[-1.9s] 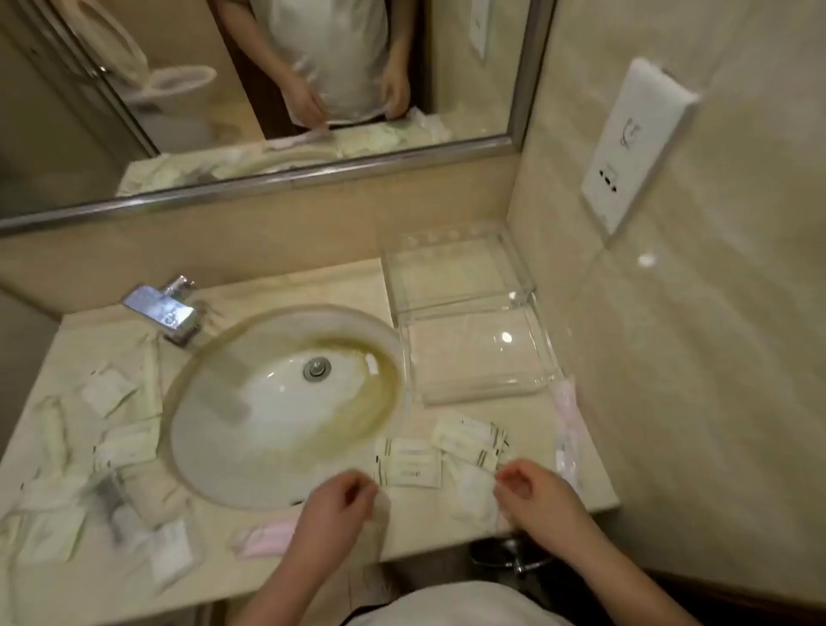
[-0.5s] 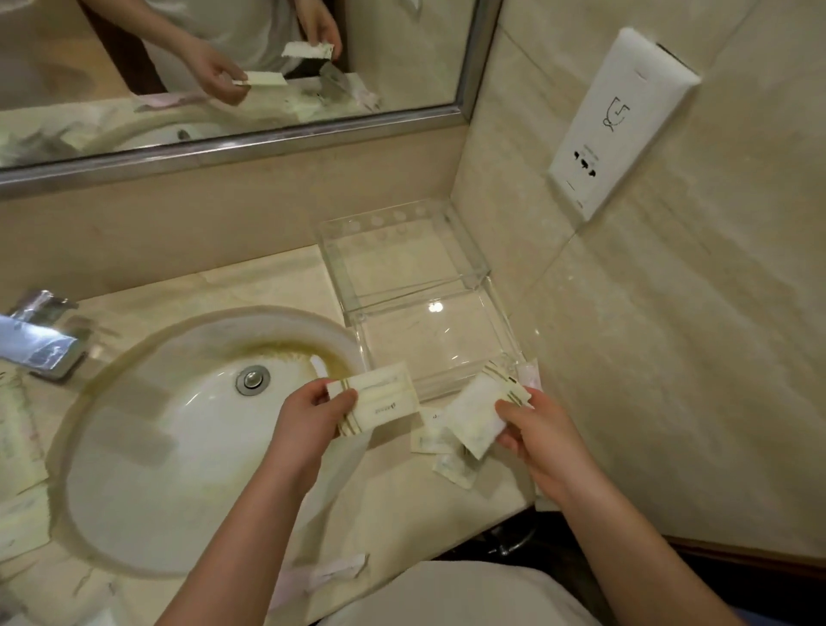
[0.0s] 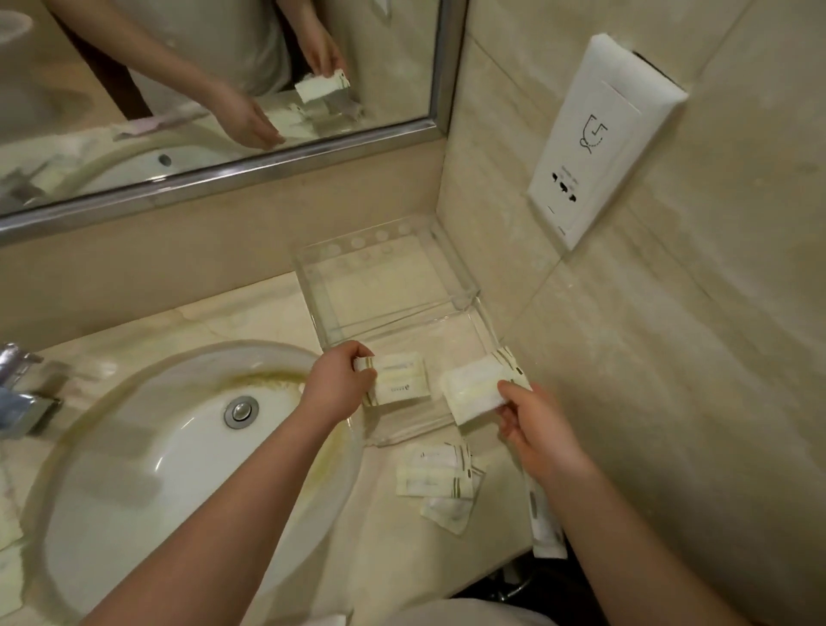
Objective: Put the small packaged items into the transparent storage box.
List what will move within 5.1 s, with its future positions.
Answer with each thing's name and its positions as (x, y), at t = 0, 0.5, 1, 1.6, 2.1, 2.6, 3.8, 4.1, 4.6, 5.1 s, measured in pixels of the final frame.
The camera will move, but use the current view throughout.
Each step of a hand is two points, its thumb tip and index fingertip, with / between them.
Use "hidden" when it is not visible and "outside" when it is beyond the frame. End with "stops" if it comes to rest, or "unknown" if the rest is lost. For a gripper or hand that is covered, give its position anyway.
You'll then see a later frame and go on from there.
small cream sachet with gold stripes: (394, 378) (397, 374) (369, 347) (395, 379) (451, 355) (452, 373) stops
small cream sachet with gold stripes: (481, 386) (467, 376) (465, 351) (493, 366) (491, 388) (394, 396) stops
small cream sachet with gold stripes: (434, 479) (434, 479) (434, 479) (434, 479) (434, 479) (434, 479) (440, 481) (402, 504) (359, 490) (381, 460)
small cream sachet with gold stripes: (452, 509) (452, 509) (452, 509) (452, 509) (452, 509) (452, 509) (456, 499) (446, 478) (446, 436) (463, 409)
left hand: (367, 370)/(372, 361) (363, 366)/(374, 364) (333, 394)/(359, 372) (373, 391)/(380, 378) (450, 382)/(457, 368) (356, 388)/(372, 368) (414, 473)/(431, 441) (383, 486)/(406, 481) (355, 475)/(341, 472) (348, 446)/(365, 432)
right hand: (498, 388)/(492, 383) (494, 377)/(483, 362) (498, 377)/(478, 361) (503, 384)/(501, 362) (485, 405)/(482, 397) (403, 397)/(403, 418) (470, 490)/(468, 443) (446, 493)/(454, 450) (477, 476)/(457, 475) (476, 456)/(460, 422)

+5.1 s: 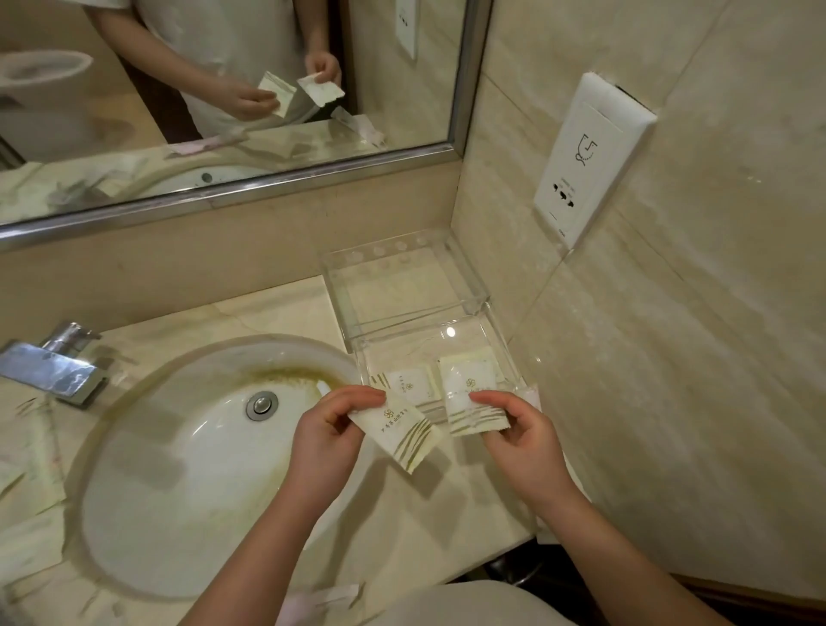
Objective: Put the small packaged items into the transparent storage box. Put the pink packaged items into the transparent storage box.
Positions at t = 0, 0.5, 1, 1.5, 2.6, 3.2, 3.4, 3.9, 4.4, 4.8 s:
small cream sachet with gold stripes: (399, 430) (389, 411) (391, 379) (418, 355) (397, 348) stops
small cream sachet with gold stripes: (472, 395) (513, 385) (526, 392) (491, 370) (456, 332) stops
long pink packet: (314, 603) (314, 603) (314, 603) (314, 603) (314, 603) (314, 603) (314, 603) (314, 603) outside (335, 564)
long pink and white packet: (530, 398) (530, 398) (530, 398) (530, 398) (530, 398) (530, 398) (530, 398) (517, 479) (446, 565) (433, 540)
left hand: (369, 419)/(386, 403) (364, 402)/(361, 376) (378, 345)/(377, 334) (437, 333)/(440, 342) (429, 426)/(418, 400) (436, 391)/(419, 357) (433, 400)/(423, 368) (394, 477)/(409, 473) (299, 625)/(298, 598) (347, 547)/(355, 540)
right hand: (484, 434)/(470, 400) (515, 407)/(537, 361) (513, 411)/(521, 391) (485, 389)/(479, 376) (460, 356)/(467, 342) (442, 372)/(445, 334) (475, 372)/(483, 342) (506, 469)/(517, 465) (418, 503)/(419, 497) (409, 482)/(407, 484)

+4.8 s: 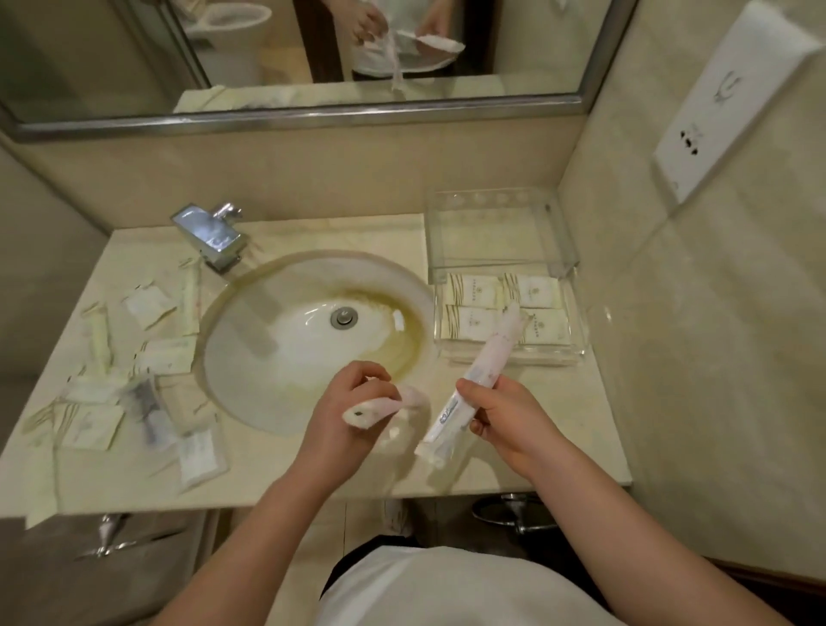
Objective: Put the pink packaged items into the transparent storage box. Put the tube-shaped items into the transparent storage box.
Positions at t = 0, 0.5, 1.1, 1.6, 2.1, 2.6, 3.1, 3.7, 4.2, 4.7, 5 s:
long pink packet: (385, 407) (411, 327) (458, 300) (475, 325) (508, 329) (498, 338) stops
long pink and white packet: (472, 383) (505, 348) (548, 297) (564, 308) (557, 363) (540, 324) (497, 313) (506, 323) (499, 322) stops
left hand: (395, 408)/(402, 406) (408, 320)/(421, 328) (440, 313)/(446, 303) (432, 332)/(442, 346) (470, 313)/(463, 321) (467, 331)/(460, 324) (453, 302)/(448, 301) (479, 343)/(470, 307) (466, 362)/(458, 320) (206, 437)/(214, 413) (134, 435)/(114, 430)
right hand: (458, 385)/(455, 388) (489, 342)/(487, 339) (519, 281)/(505, 284) (541, 305)/(526, 301) (555, 348)/(550, 347) (539, 313)/(534, 317) (552, 296)/(554, 307) (546, 316)/(548, 299) (478, 328)/(501, 302) (278, 404)/(284, 374) (188, 449)/(199, 405)

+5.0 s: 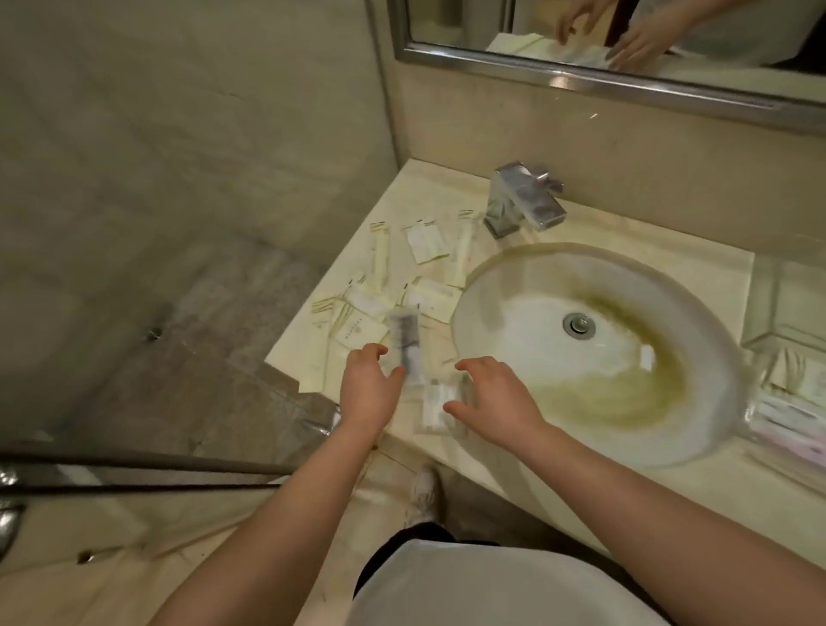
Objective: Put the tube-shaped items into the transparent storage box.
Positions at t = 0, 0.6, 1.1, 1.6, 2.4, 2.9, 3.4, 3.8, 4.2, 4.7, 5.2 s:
dark tube in clear wrapper: (408, 346) (405, 340) (587, 345) outside outside outside stops
white item in clear square wrapper: (441, 405) (443, 409) (700, 407) outside outside outside outside stops
left hand: (402, 365)/(384, 349) (393, 360)/(380, 368) (550, 364)/(562, 356) (801, 388)/(804, 384) outside outside outside outside outside outside (535, 350)/(529, 314)
right hand: (446, 404)/(458, 364) (433, 404)/(457, 387) (713, 404)/(706, 412) outside outside outside outside outside outside outside (588, 353)/(595, 319)

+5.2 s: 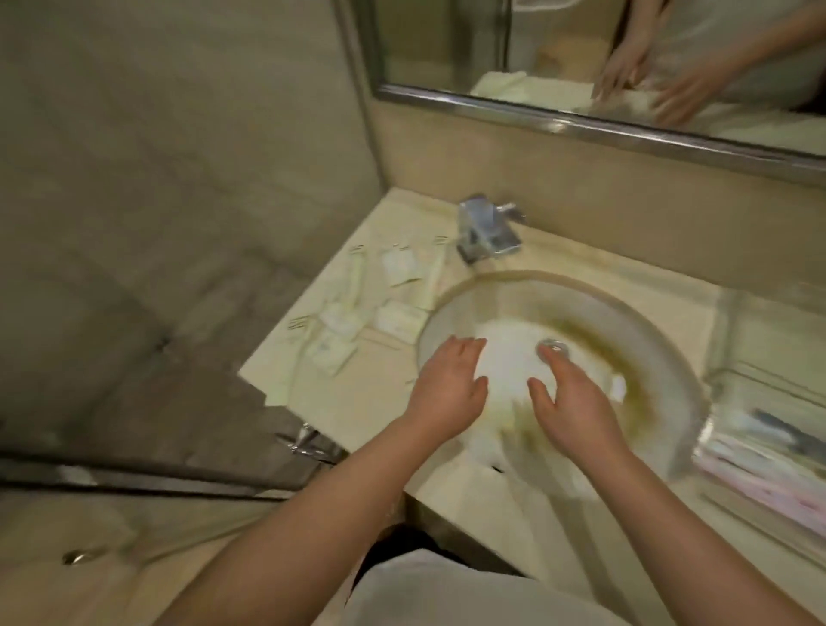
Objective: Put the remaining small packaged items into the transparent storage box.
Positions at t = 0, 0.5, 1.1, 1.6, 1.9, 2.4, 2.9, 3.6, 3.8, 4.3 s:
long flat cream packet with gold stripes: (289, 361) (289, 361) (273, 320) (299, 305) (400, 328) (643, 439) (797, 495) (787, 500) (788, 502) (802, 510)
long cream tube packet with gold stripes: (355, 276) (355, 276) (353, 272) (363, 268) (468, 304) (780, 484) outside (793, 495) (779, 497) (778, 482)
left hand: (481, 375)/(479, 339) (296, 352)/(281, 330) (264, 327)/(269, 331) (299, 303)/(301, 291) (396, 328)/(403, 321) (640, 443)/(625, 443) (809, 517)/(790, 509) (797, 517)/(808, 534) (779, 511)/(777, 523) (765, 511)/(765, 524)
right hand: (532, 381)/(543, 346) (350, 344)/(358, 336) (331, 295)/(359, 283) (366, 285)/(356, 270) (476, 351)/(469, 320) outside outside outside outside outside

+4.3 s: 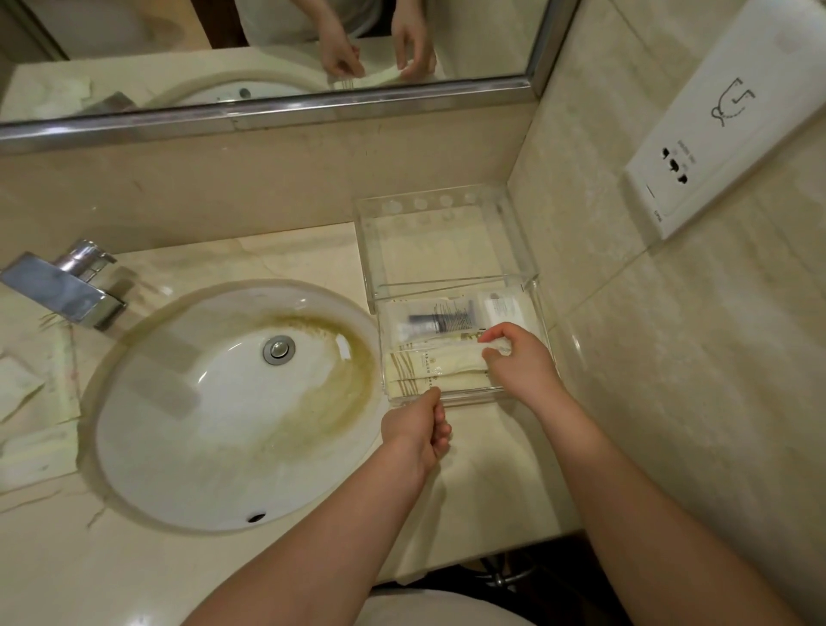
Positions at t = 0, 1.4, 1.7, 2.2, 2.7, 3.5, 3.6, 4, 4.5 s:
long cream tube packet with gold stripes: (452, 358) (476, 343) stops
long cream tube packet with gold stripes: (63, 369) (63, 369) (63, 369) (63, 369) (62, 357) (123, 398) (204, 393) (429, 373) (457, 318)
small cream and white sachet: (15, 386) (15, 386) (15, 386) (15, 386) (27, 380) (58, 422) (140, 418) (315, 397) (386, 356)
left hand: (442, 395)/(439, 410) (374, 394)/(361, 347) (171, 472)/(141, 433) outside outside (25, 444)/(32, 412) (98, 446)/(109, 412) (308, 422)/(313, 395) (366, 359)/(368, 336)
right hand: (490, 350)/(480, 341) (383, 365)/(394, 329) (215, 433)/(218, 387) (35, 418)/(74, 396) (59, 401)/(89, 375) (171, 407)/(140, 397) (253, 412)/(226, 396) (468, 382)/(475, 363) (490, 320)/(492, 322)

